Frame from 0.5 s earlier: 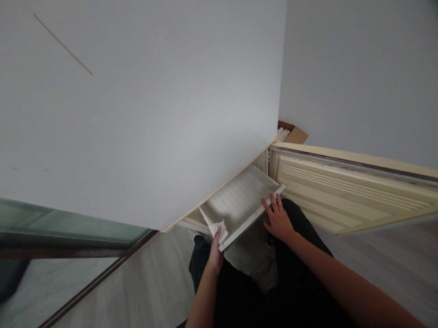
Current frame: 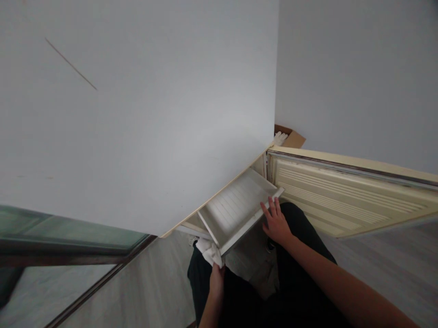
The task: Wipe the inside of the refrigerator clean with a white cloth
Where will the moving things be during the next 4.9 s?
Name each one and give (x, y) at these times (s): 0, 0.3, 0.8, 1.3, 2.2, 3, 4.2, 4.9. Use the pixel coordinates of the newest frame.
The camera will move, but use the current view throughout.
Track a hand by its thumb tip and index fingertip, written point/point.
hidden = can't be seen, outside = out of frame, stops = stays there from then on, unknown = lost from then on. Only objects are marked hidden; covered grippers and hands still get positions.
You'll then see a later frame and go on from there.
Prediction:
white cloth: (209, 251) (229, 253) (261, 221) (261, 229) (258, 260) (260, 253) (259, 258) (250, 268)
left hand: (224, 259)/(221, 255) (232, 250)/(232, 243) (266, 217)/(269, 213) unknown
right hand: (265, 222)/(260, 203) (267, 220)/(260, 203) (273, 219)/(265, 207) (267, 228)/(267, 226) (256, 249)/(257, 248) (259, 233)/(262, 235) (255, 270)/(245, 251) (260, 266)/(254, 266)

